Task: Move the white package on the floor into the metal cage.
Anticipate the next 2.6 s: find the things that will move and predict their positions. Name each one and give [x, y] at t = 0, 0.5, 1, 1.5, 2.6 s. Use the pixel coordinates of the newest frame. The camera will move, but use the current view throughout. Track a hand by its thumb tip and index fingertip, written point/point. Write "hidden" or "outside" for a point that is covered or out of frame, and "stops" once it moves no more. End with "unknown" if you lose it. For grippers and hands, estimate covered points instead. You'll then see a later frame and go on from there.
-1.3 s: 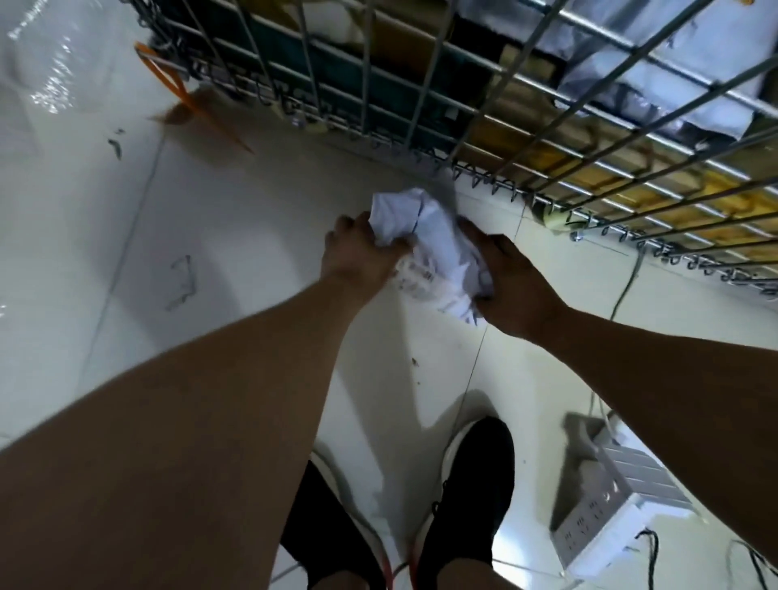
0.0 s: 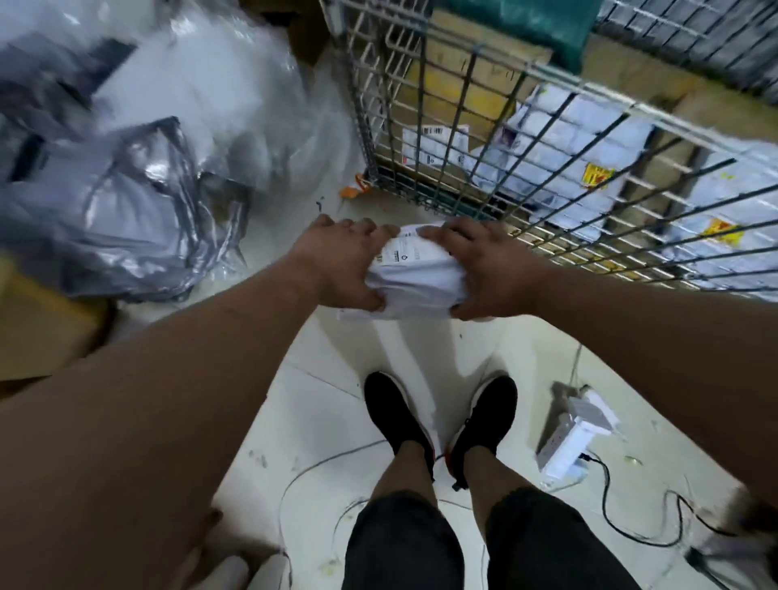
small white plastic mailer package: [413, 274] [467, 30] outside outside [657, 35]
left hand: [385, 306]/[392, 226] [358, 104]/outside outside outside [630, 71]/outside
right hand: [454, 316]/[427, 230] [555, 180]/outside outside [760, 15]/outside [648, 85]/[686, 2]

